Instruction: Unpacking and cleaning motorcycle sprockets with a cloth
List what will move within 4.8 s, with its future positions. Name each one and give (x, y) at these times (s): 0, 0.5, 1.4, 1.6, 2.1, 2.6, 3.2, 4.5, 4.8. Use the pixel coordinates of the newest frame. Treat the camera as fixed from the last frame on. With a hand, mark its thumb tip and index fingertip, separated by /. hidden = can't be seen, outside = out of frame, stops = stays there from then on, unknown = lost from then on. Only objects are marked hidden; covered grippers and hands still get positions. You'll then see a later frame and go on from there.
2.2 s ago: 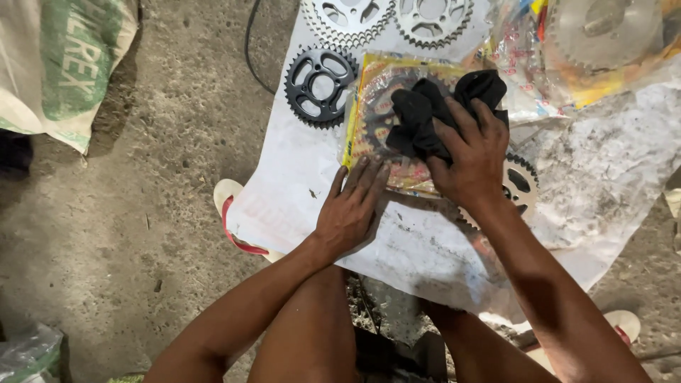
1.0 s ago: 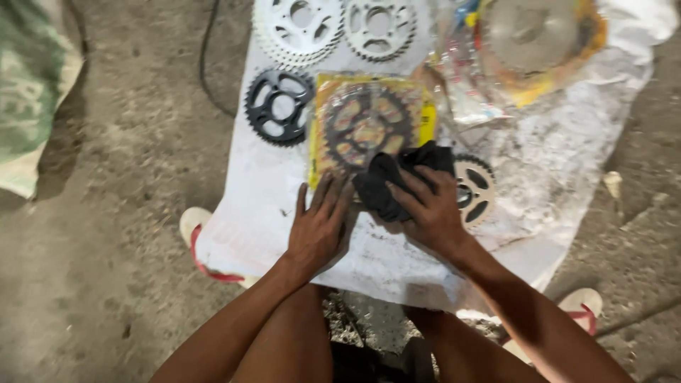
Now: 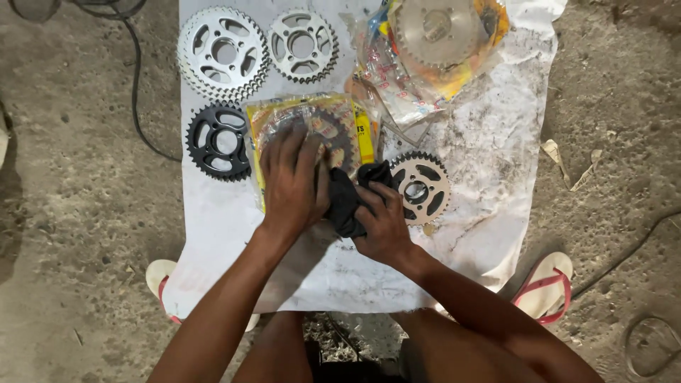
black cloth: (353, 199) (354, 201) (352, 200) (395, 152) (415, 176) (419, 161) (427, 174) (439, 196) (439, 196)
gold sprocket in clear bag: (436, 26) (436, 26) (436, 26) (436, 26) (436, 26) (436, 26) (436, 26) (445, 26) (440, 67)
left hand: (324, 159)/(321, 133) (350, 147)/(342, 113) (346, 149)/(339, 115) (347, 151)/(340, 115) (347, 150)/(341, 117) (306, 150)/(253, 116) (308, 156)/(250, 118) (328, 151)/(308, 117) (326, 153)/(308, 119)
right hand: (356, 217)/(353, 211) (355, 218)/(359, 215) (356, 218)/(356, 206) (378, 178)/(389, 169) (422, 105)/(435, 88) (352, 149)/(364, 146) (397, 215)/(394, 180) (440, 99)/(440, 101) (454, 116)/(453, 116)

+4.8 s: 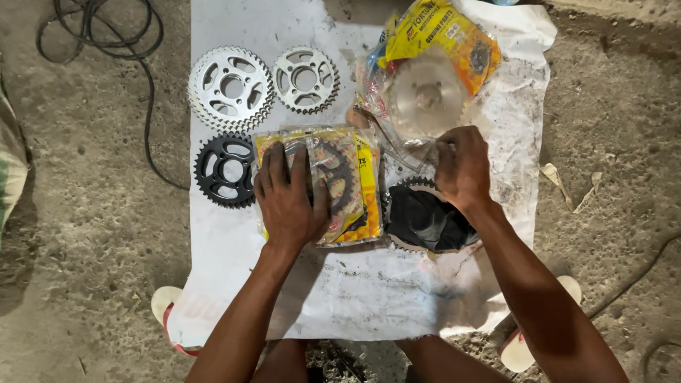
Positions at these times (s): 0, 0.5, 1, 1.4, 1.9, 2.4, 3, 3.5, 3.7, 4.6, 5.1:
black cloth: (429, 220) (429, 220) (429, 220) (429, 220) (429, 220) (450, 201) (332, 161) (332, 154) (338, 186) (331, 212) (324, 198)
gold sprocket in clear bag: (428, 98) (434, 120) (449, 163) (424, 196) (386, 204) (327, 173) (312, 177) (307, 185) (315, 182) (315, 183) (302, 184)
left hand: (322, 180)/(305, 149) (322, 179)/(304, 150) (325, 182)/(308, 148) (358, 188)/(390, 181) (347, 197)/(348, 205) (297, 183)/(296, 192) (287, 186)/(278, 202) (286, 187)/(279, 169) (300, 198)/(284, 173) (299, 220)/(275, 189) (290, 223)/(279, 221)
right hand: (442, 143)/(441, 143) (489, 119)/(483, 123) (512, 144)/(510, 148) (518, 136)/(515, 133) (460, 143)/(453, 138) (422, 220)/(417, 203) (326, 182)/(313, 161) (340, 168)/(328, 146) (338, 204)/(326, 184) (326, 228)/(312, 209) (281, 168)/(270, 152)

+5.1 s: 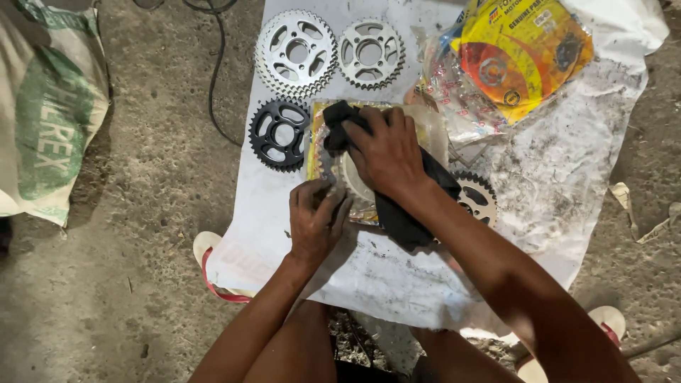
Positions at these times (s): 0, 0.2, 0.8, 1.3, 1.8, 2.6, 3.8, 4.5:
black cloth: (396, 181) (381, 181) (376, 184) (385, 194) (405, 183) (434, 195) (479, 155) (501, 164)
gold sprocket in clear bag: (383, 162) (386, 155) (385, 157) (386, 160) (384, 165) (394, 169) (398, 145) (383, 172)
left hand: (352, 199)/(342, 195) (350, 199)/(340, 203) (348, 201)/(342, 201) (346, 202)/(337, 205) (349, 199)/(343, 199) (358, 153)/(352, 133) (356, 121)/(351, 124) (367, 214)/(368, 204)
right hand: (353, 143)/(346, 124) (356, 186)/(347, 170) (355, 191)/(342, 172) (357, 203)/(348, 188) (414, 127)/(420, 111) (464, 132)/(459, 131) (475, 152)/(493, 113) (500, 161)/(516, 130)

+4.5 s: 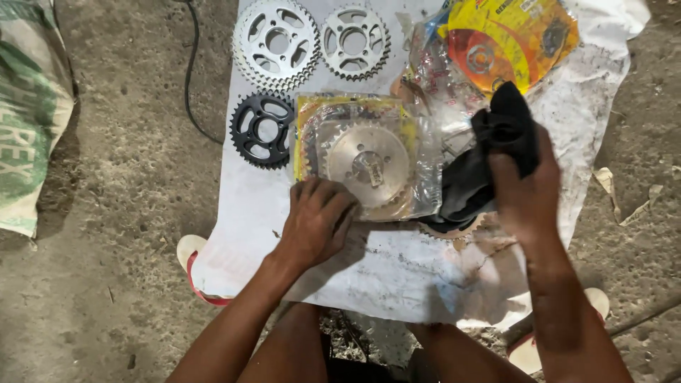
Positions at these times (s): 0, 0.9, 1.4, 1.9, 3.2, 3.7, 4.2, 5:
black cloth: (487, 157) (397, 146) (394, 145) (404, 172) (397, 194) (386, 169) (380, 148) (384, 185)
left hand: (354, 212)/(354, 201) (354, 211)/(356, 198) (355, 214)/(357, 201) (355, 212)/(356, 202) (350, 207)/(344, 200) (348, 208)/(342, 199) (346, 208)/(340, 199) (338, 211)/(332, 210)
right hand: (487, 152)/(502, 119) (387, 161)/(385, 126) (387, 160)/(383, 122) (392, 193)/(395, 152) (370, 216)/(362, 174) (354, 191)/(349, 146) (338, 156)/(332, 117) (341, 205)/(317, 169)

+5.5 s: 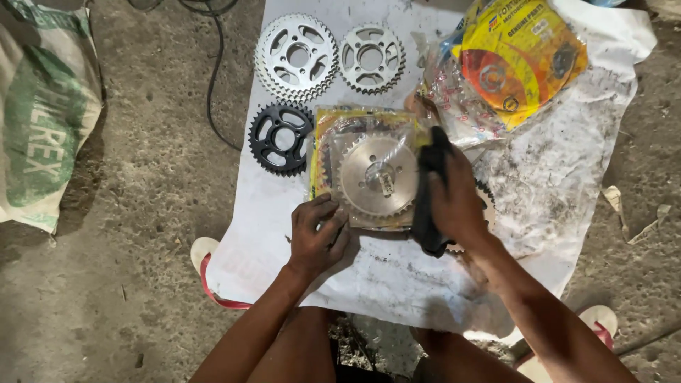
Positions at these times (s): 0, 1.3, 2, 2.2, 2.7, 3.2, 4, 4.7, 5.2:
black cloth: (430, 191) (541, 241) (532, 210) (525, 203) (529, 202) (530, 185) (536, 213) (463, 221) (403, 170)
gold sprocket in clear bag: (380, 177) (554, 189) stops
yellow-orange Fortune parts packet: (519, 62) (519, 62) (533, 62) (534, 57) (537, 61) (537, 70) (537, 157) (379, 162) (396, 152)
left hand: (348, 220)/(346, 218) (357, 220)/(360, 207) (356, 226)/(358, 205) (356, 227)/(358, 206) (355, 228)/(359, 208) (365, 222)/(369, 204) (372, 213)/(381, 207) (342, 187)/(341, 174) (348, 200)/(340, 189)
right hand: (430, 175)/(439, 151) (597, 200)/(608, 199) (534, 148)/(537, 151) (532, 132)/(528, 133) (543, 131)/(529, 142) (579, 116)/(567, 117) (605, 180)/(589, 171) (503, 178)/(485, 173) (378, 176)/(375, 146)

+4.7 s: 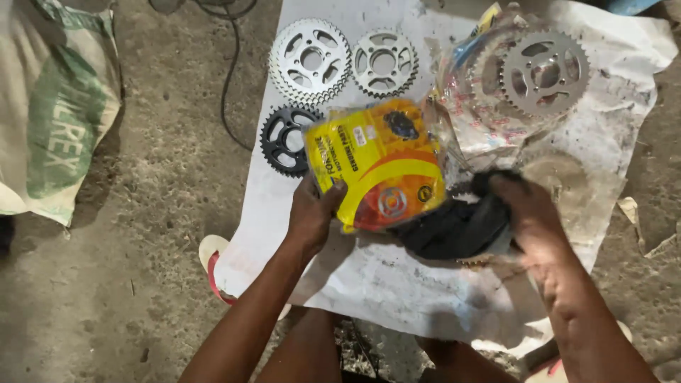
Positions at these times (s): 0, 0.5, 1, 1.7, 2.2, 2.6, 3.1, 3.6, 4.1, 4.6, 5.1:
black cloth: (460, 223) (399, 172) (392, 168) (379, 180) (377, 185) (371, 157) (373, 169) (379, 171) (396, 162) (383, 188) (384, 186)
yellow-orange Fortune parts packet: (377, 166) (394, 157) (384, 162) (385, 155) (382, 154) (384, 155) (383, 156) (382, 161) (377, 163) (383, 163) (382, 163)
left hand: (340, 189)/(340, 177) (346, 202)/(338, 192) (361, 232)/(356, 246) (359, 232)/(344, 236) (352, 226)/(342, 236) (352, 225)/(339, 236) (351, 228)/(340, 235) (347, 226)/(338, 237) (348, 229)/(340, 239) (350, 217)/(345, 225) (351, 233)/(347, 255)
right hand: (498, 181)/(481, 177) (376, 179)/(373, 149) (376, 184)/(366, 150) (349, 193)/(335, 158) (351, 205)/(344, 164) (324, 159)/(321, 116) (335, 185)/(329, 139) (343, 183)/(351, 140) (349, 140)/(365, 100) (357, 206)/(361, 166) (356, 200)/(355, 164)

